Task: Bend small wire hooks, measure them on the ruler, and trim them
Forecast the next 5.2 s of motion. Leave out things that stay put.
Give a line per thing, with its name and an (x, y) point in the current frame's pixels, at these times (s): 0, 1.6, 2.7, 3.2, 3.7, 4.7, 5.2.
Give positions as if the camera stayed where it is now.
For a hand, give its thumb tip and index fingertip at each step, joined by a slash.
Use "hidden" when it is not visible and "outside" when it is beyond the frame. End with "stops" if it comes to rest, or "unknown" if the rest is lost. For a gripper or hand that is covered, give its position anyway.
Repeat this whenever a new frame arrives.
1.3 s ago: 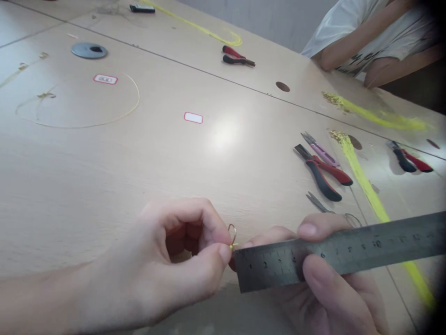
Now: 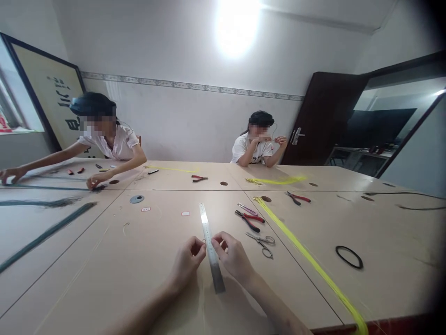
small gold hook on a yellow line: (205, 242) hidden hidden hidden (404, 163) outside outside
left hand: (208, 243)/(205, 251) (225, 285)/(221, 282) unknown
right hand: (210, 241)/(211, 245) (303, 209)/(300, 214) (328, 199)/(326, 199) (314, 181)/(311, 182) (424, 138)/(419, 150) unknown

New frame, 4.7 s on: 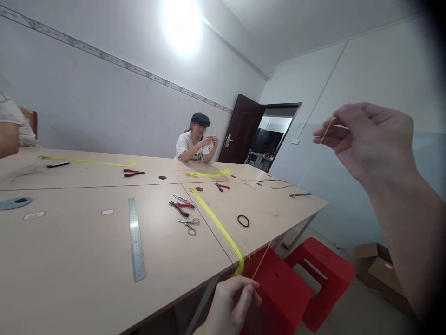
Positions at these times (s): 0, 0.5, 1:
small gold hook on a yellow line: (291, 197) (294, 217) (282, 218)
right hand: (333, 112)/(335, 118) (337, 123)/(338, 126) (323, 134)/(323, 137)

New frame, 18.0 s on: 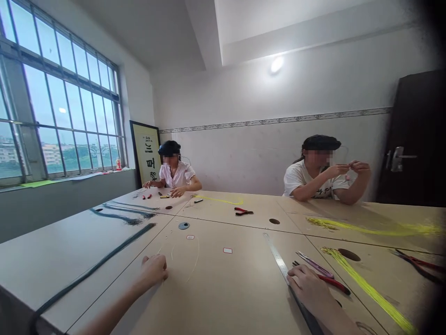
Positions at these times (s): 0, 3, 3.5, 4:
right hand: (285, 272)/(288, 276) (280, 283)/(281, 276) stops

